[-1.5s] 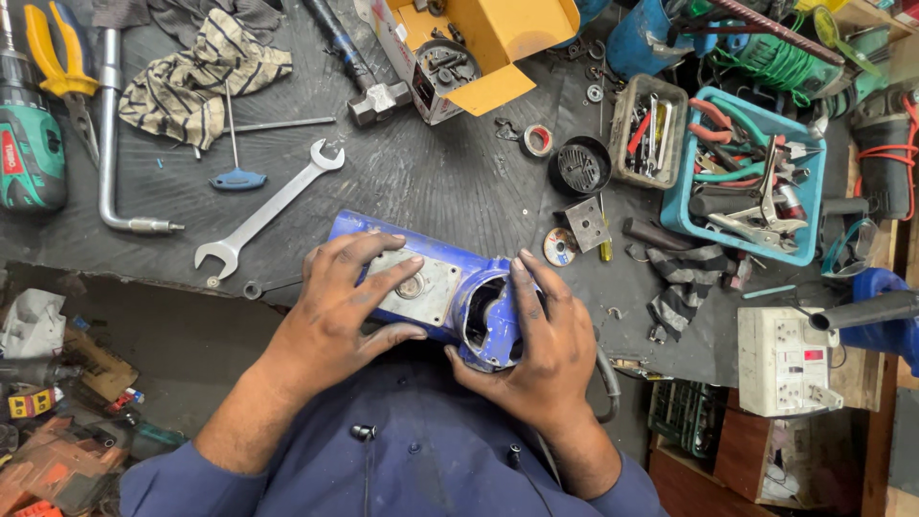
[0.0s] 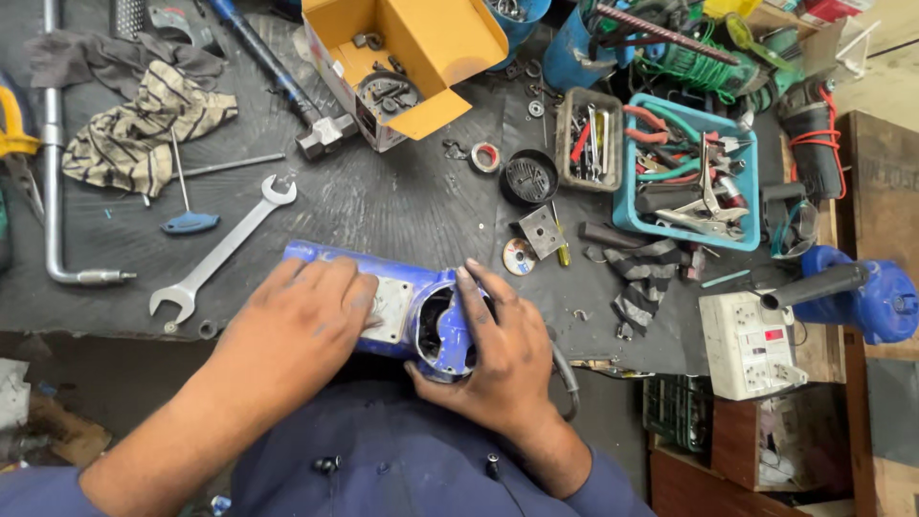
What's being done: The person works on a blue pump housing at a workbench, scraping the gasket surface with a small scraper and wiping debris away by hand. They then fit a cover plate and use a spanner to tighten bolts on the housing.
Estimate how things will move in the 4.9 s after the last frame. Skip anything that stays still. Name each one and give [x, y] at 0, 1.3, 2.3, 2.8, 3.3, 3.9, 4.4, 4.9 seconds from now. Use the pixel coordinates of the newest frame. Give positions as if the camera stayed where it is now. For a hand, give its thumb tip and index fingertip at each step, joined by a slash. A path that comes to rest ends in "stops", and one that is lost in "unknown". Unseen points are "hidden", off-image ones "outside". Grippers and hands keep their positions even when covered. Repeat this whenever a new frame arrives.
small round metal cap: [373, 309] hidden [334, 227] hidden hidden hidden hidden hidden
left hand: [366, 326]/[363, 294] [362, 337]/[361, 296] [335, 246]/[325, 212] [406, 191]/[397, 166] [358, 356]/[356, 305] [354, 344]/[348, 316] [335, 346]/[354, 276] [324, 338]/[322, 292]

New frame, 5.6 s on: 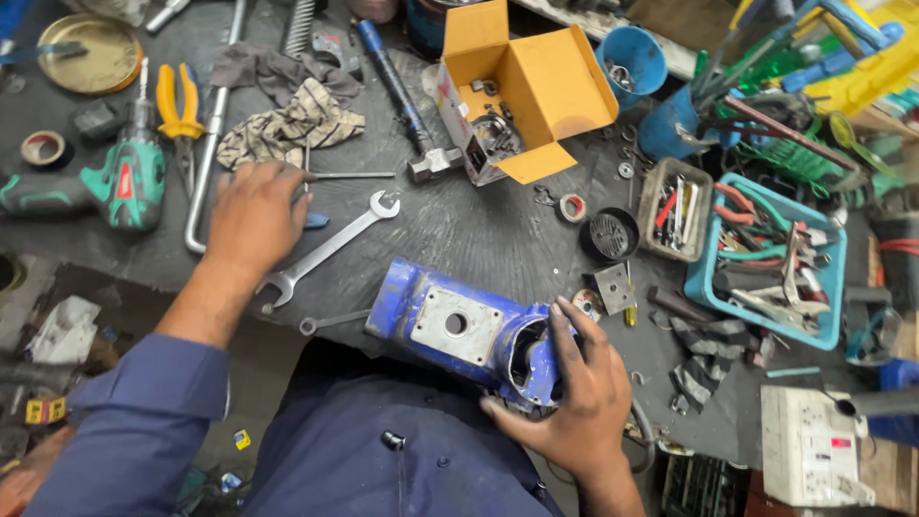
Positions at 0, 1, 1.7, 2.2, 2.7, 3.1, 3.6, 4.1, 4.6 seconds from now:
blue pump housing: [467, 330] [469, 341] [474, 337] [474, 333] [475, 332] [475, 330] [474, 327] [481, 313] [486, 299]
blue T-handle hex key: [306, 201] [424, 320] [446, 319] [441, 323] [447, 320] [452, 319] [456, 311] [403, 276] [412, 282]
left hand: [327, 194]/[321, 171] [392, 330]/[418, 318] [424, 337]/[419, 329] [431, 342]/[416, 324] [413, 339]/[412, 328] [436, 349]/[412, 336] [437, 344]/[410, 336] [365, 316]/[393, 285] [388, 326]/[416, 292]
right hand: [493, 397]/[557, 308] [464, 383]/[498, 313] [455, 377]/[490, 312] [454, 378]/[487, 310] [455, 377]/[487, 309] [452, 378]/[486, 312] [453, 376]/[485, 308] [462, 343]/[491, 281] [482, 309]/[506, 254]

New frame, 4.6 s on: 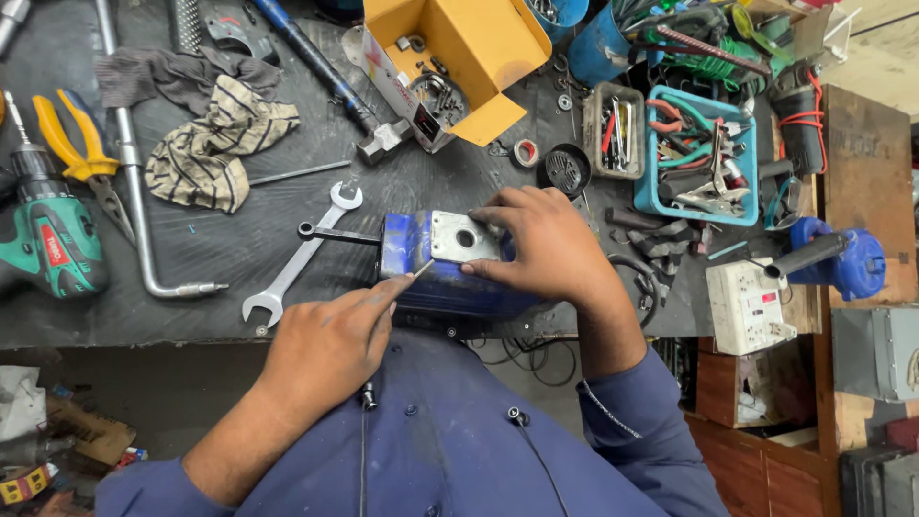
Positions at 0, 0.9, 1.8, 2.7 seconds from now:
blue pump housing: [471, 264] [470, 288] [468, 294] [460, 290]
blue T-handle hex key: [414, 277] [423, 219] [399, 321] [241, 237]
left hand: [388, 316]/[405, 277] [404, 243]/[397, 229] [382, 337]/[380, 329] [248, 256]/[246, 232]
right hand: [470, 275]/[478, 217] [466, 319]/[474, 250] [437, 329]/[446, 262] [435, 324]/[440, 262]

